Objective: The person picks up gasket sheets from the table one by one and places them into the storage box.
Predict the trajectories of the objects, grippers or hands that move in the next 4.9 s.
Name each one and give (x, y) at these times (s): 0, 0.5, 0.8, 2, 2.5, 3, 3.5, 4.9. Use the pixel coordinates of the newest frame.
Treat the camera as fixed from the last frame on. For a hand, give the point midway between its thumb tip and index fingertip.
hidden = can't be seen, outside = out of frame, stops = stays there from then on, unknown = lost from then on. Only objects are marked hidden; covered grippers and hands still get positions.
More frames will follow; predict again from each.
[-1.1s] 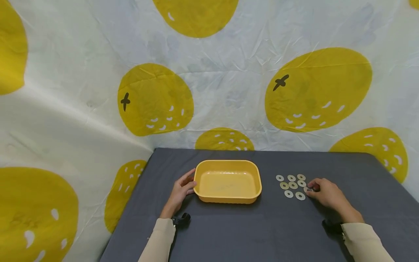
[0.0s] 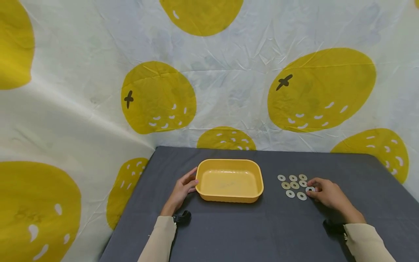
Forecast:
silver ring gasket: (310, 189) (305, 180) (298, 175) (268, 166) (258, 167) (246, 166) (229, 168) (208, 172)
right hand: (313, 190) (309, 182) (301, 176) (271, 167) (261, 167) (248, 167) (232, 170) (211, 174)

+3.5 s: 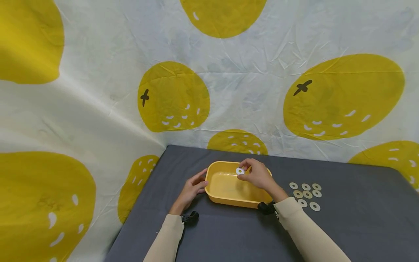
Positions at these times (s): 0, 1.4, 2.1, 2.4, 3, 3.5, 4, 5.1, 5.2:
silver ring gasket: (240, 172) (218, 175) (217, 176) (218, 176) (219, 180) stops
right hand: (243, 174) (221, 177) (220, 177) (221, 177) (223, 173) (260, 173) (316, 178) (323, 187) (323, 186)

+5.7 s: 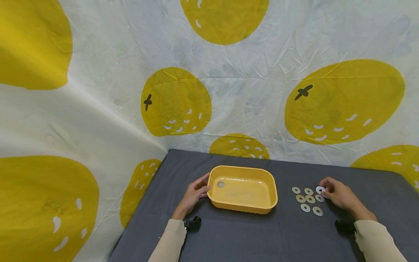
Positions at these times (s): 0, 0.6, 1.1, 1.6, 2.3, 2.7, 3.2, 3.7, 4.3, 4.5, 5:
silver ring gasket: (321, 190) (320, 186) (306, 179) (295, 174) (276, 172) (266, 174) (257, 173) (253, 173) (247, 173) (245, 174) (235, 178)
right hand: (328, 190) (324, 185) (309, 181) (297, 175) (279, 174) (268, 175) (260, 176) (255, 176) (250, 175) (247, 175) (237, 180)

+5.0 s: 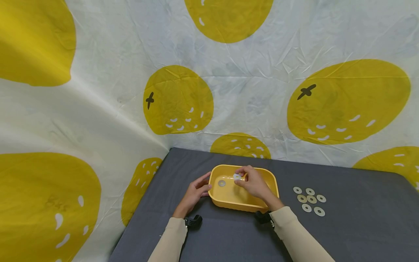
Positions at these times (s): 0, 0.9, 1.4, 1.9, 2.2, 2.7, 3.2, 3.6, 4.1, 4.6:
silver ring gasket: (237, 177) (229, 177) (230, 179) (230, 181) (230, 182) stops
right hand: (239, 179) (231, 180) (232, 181) (232, 183) (232, 183) (234, 177) (265, 172) (306, 180) (326, 195) (328, 198)

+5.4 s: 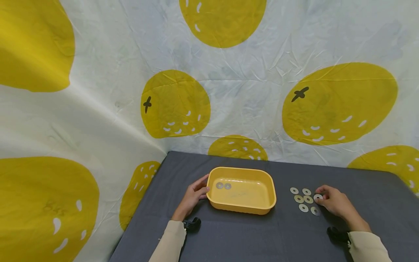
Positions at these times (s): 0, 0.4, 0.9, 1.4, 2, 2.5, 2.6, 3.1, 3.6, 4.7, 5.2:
silver ring gasket: (318, 197) (317, 195) (310, 189) (302, 186) (297, 182) (294, 179) (293, 179) (285, 177) (279, 177) (257, 177) (247, 177)
right hand: (322, 197) (320, 195) (314, 191) (305, 189) (299, 184) (297, 181) (296, 181) (288, 179) (282, 178) (259, 178) (250, 178)

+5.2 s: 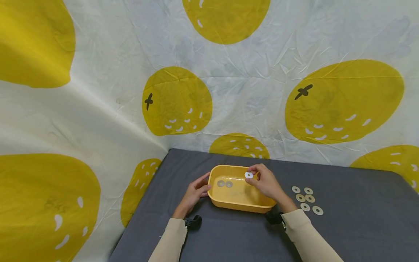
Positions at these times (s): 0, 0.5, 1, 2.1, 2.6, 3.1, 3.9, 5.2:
silver ring gasket: (249, 175) (240, 177) (236, 178) (237, 180) (237, 185) stops
right hand: (251, 177) (243, 179) (240, 180) (240, 183) (240, 183) (242, 176) (298, 178) (314, 190)

